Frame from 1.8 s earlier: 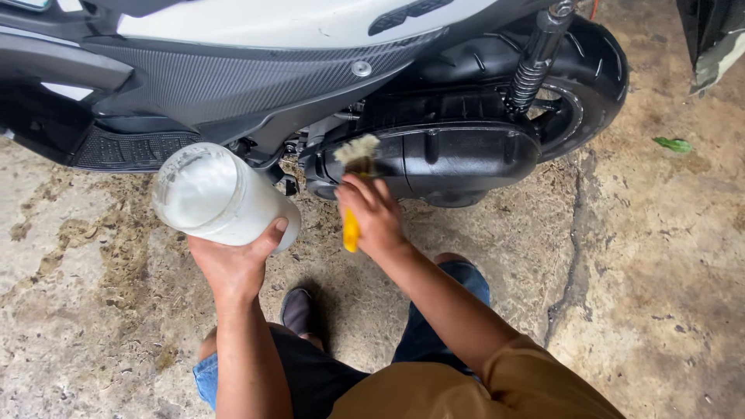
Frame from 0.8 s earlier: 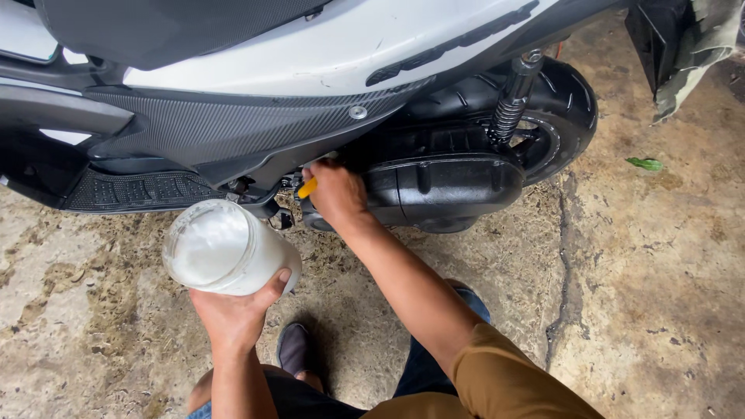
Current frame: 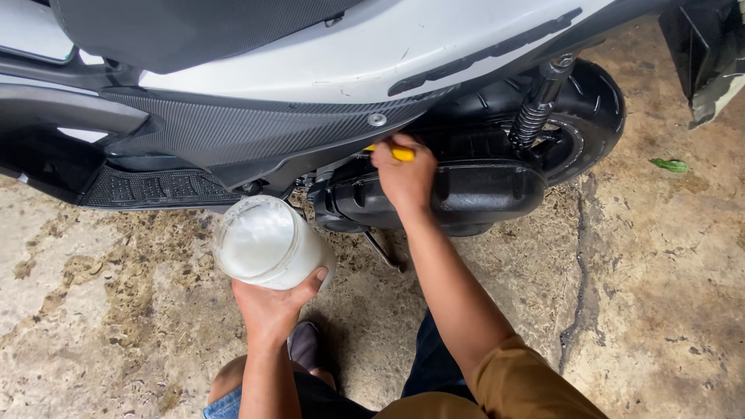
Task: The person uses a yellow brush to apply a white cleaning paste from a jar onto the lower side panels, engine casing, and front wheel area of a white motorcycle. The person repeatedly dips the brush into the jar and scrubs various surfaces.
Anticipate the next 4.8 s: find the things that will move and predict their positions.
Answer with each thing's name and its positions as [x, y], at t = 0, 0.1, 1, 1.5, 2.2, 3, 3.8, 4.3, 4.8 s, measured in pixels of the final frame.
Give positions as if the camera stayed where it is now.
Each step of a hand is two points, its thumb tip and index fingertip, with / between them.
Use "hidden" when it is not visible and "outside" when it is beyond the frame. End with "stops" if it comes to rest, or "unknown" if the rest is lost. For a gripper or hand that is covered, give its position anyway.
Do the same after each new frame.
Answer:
clear jar of white paste: [272, 244] [272, 248] [257, 259] [259, 257] [260, 253] [278, 256] [317, 249] [325, 252] [328, 247]
yellow-handled brush: [387, 150] [372, 159] [323, 197] [331, 177] [355, 187] [387, 157] [431, 178] [460, 162] [433, 170]
left hand: [322, 273]/[288, 242] [318, 274]/[284, 241] [303, 282]/[272, 252] [305, 286]/[272, 250] [304, 279]/[275, 246] [321, 288]/[291, 253] [356, 277]/[328, 244] [364, 282]/[337, 247] [367, 282]/[340, 248]
right hand: [379, 147]/[385, 143] [366, 146]/[371, 143] [324, 207]/[317, 191] [323, 205]/[326, 203] [333, 180]/[340, 168] [394, 160]/[386, 145] [454, 186]/[454, 153] [460, 177]/[466, 146] [437, 195]/[437, 166]

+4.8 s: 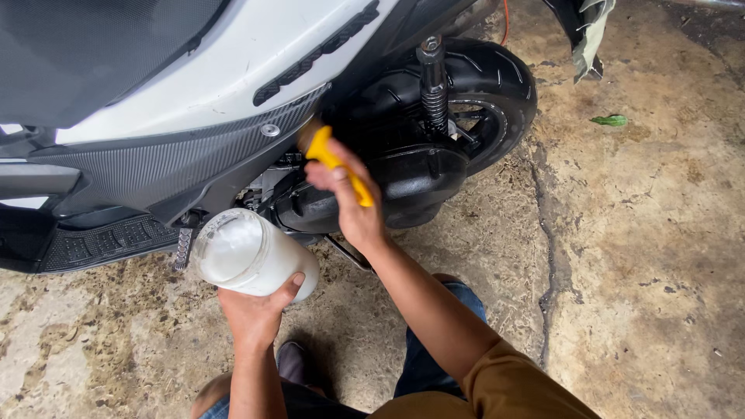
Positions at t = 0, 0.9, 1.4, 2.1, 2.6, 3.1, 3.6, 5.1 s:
clear jar of white paste: [254, 256] [266, 255] [276, 259] [283, 261] [271, 264] [222, 278] [211, 297] [219, 310]
yellow-handled brush: [333, 161] [440, 136] [400, 147] [485, 82] [324, 196] [314, 167] [320, 212] [344, 278]
left hand: [298, 280]/[270, 254] [309, 281]/[281, 253] [318, 283]/[287, 251] [323, 286]/[295, 251] [316, 287]/[289, 256] [279, 295]/[239, 273] [264, 305]/[198, 287] [253, 332]/[216, 300]
right hand: [340, 183]/[339, 155] [441, 153]/[444, 142] [402, 164]/[398, 156] [462, 123]/[458, 109] [335, 204]/[339, 194] [298, 210]/[301, 204] [323, 215]/[310, 191] [344, 278]/[346, 265]

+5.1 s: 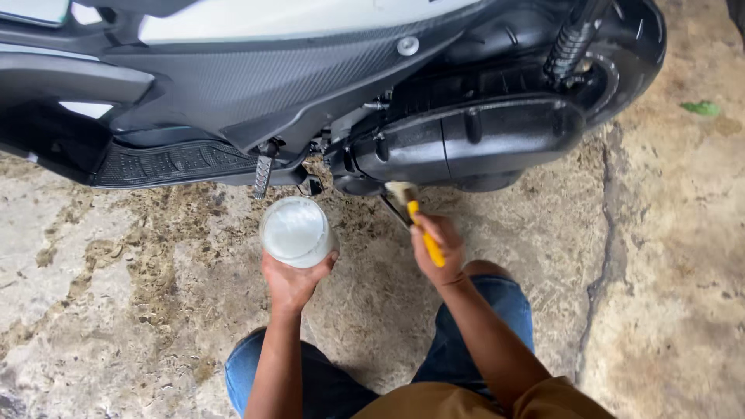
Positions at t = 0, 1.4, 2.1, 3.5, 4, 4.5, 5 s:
clear jar of white paste: [298, 232] [387, 233] [398, 232] [333, 235] [331, 241] [344, 237] [316, 243]
yellow-handled brush: [418, 221] [532, 197] [564, 147] [474, 214] [461, 216] [459, 210] [423, 220]
left hand: [332, 257]/[293, 222] [408, 260]/[391, 218] [416, 260]/[398, 219] [358, 268]/[336, 223] [354, 273]/[339, 231] [369, 272]/[353, 232] [343, 273]/[322, 227]
right hand: [418, 221]/[422, 208] [551, 193]/[538, 184] [562, 142]/[559, 141] [472, 220]/[468, 210] [480, 214]/[478, 210] [450, 215]/[455, 207] [409, 218]/[413, 212]

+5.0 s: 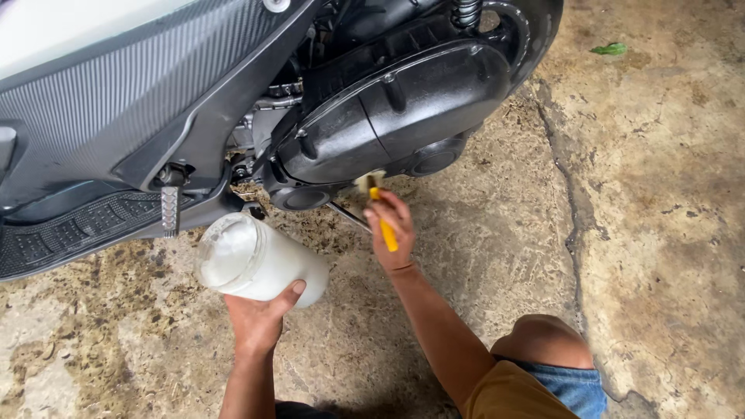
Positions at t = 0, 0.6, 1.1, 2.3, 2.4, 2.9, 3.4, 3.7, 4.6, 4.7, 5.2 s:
clear jar of white paste: [261, 261] [249, 277] [251, 278] [225, 288] [226, 287] [227, 283] [233, 290] [230, 286] [211, 317] [194, 327] [162, 338]
yellow-handled brush: [378, 209] [336, 226] [379, 216] [315, 231] [313, 232] [341, 224] [328, 225] [305, 221] [262, 200] [268, 209] [291, 228]
left hand: [300, 285]/[265, 242] [284, 301]/[256, 263] [290, 310]/[260, 271] [277, 309]/[240, 278] [278, 309]/[236, 279] [277, 307]/[238, 275] [280, 310]/[244, 277] [279, 309]/[247, 278] [255, 328]/[226, 301] [239, 339]/[208, 306] [205, 357]/[178, 316]
right hand: [363, 212]/[365, 204] [348, 215]/[347, 213] [402, 218]/[379, 216] [313, 241]/[316, 232] [309, 242]/[312, 233] [322, 229]/[328, 219] [320, 225]/[324, 216] [304, 222]/[307, 213] [255, 208]/[266, 202] [251, 223]/[260, 213] [293, 248]/[289, 234]

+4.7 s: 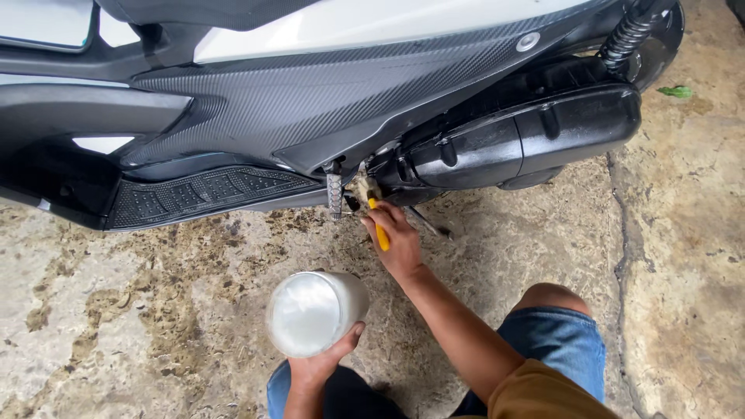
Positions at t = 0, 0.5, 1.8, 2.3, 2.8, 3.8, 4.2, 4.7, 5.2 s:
clear jar of white paste: [317, 312] [299, 319] [360, 261] [346, 260] [337, 273] [367, 256] [321, 252] [299, 272] [258, 280]
yellow-handled brush: [375, 211] [372, 228] [428, 221] [403, 165] [454, 148] [462, 283] [442, 207] [447, 139] [452, 96]
left hand: [359, 330]/[326, 294] [339, 343]/[310, 301] [390, 297]/[369, 251] [379, 296]/[358, 255] [371, 304]/[344, 259] [376, 273]/[329, 229] [354, 283]/[294, 241] [338, 305]/[285, 252] [307, 305]/[267, 271]
right hand: [358, 221]/[366, 213] [371, 246]/[369, 233] [416, 220]/[416, 219] [400, 157]/[403, 147] [445, 132]/[445, 130] [432, 301]/[435, 277] [507, 178]/[460, 195] [424, 145]/[437, 130] [398, 118]/[406, 102]

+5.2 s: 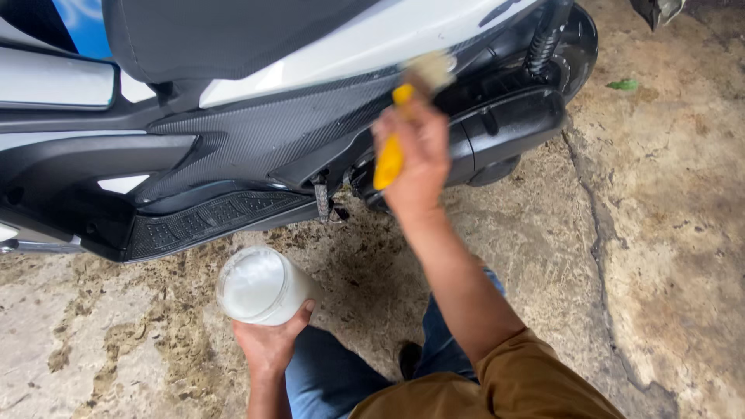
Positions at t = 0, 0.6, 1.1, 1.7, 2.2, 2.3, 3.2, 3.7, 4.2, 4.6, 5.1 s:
clear jar of white paste: [265, 287] [295, 271] [297, 256] [281, 257] [235, 259] [230, 261] [181, 241] [163, 241] [160, 244] [156, 245] [164, 243]
yellow-handled brush: [405, 116] [409, 141] [492, 132] [388, 192] [398, 184] [349, 208] [308, 220] [249, 200] [314, 186] [325, 147] [267, 145]
left hand: [310, 303]/[272, 279] [341, 287]/[302, 264] [344, 272]/[309, 252] [326, 277]/[281, 245] [277, 291]/[250, 258] [268, 291]/[246, 258] [214, 278]/[202, 244] [197, 273]/[182, 235] [195, 272]/[178, 239] [196, 272]/[176, 238] [202, 269]/[175, 235]
right hand: [365, 139]/[370, 126] [399, 153]/[399, 143] [452, 158]/[456, 152] [387, 188]/[385, 184] [391, 198]/[394, 194] [360, 205]/[359, 201] [303, 234]/[301, 223] [261, 198]/[258, 191] [285, 196]/[286, 197] [302, 153]/[296, 148] [258, 152]/[252, 146]

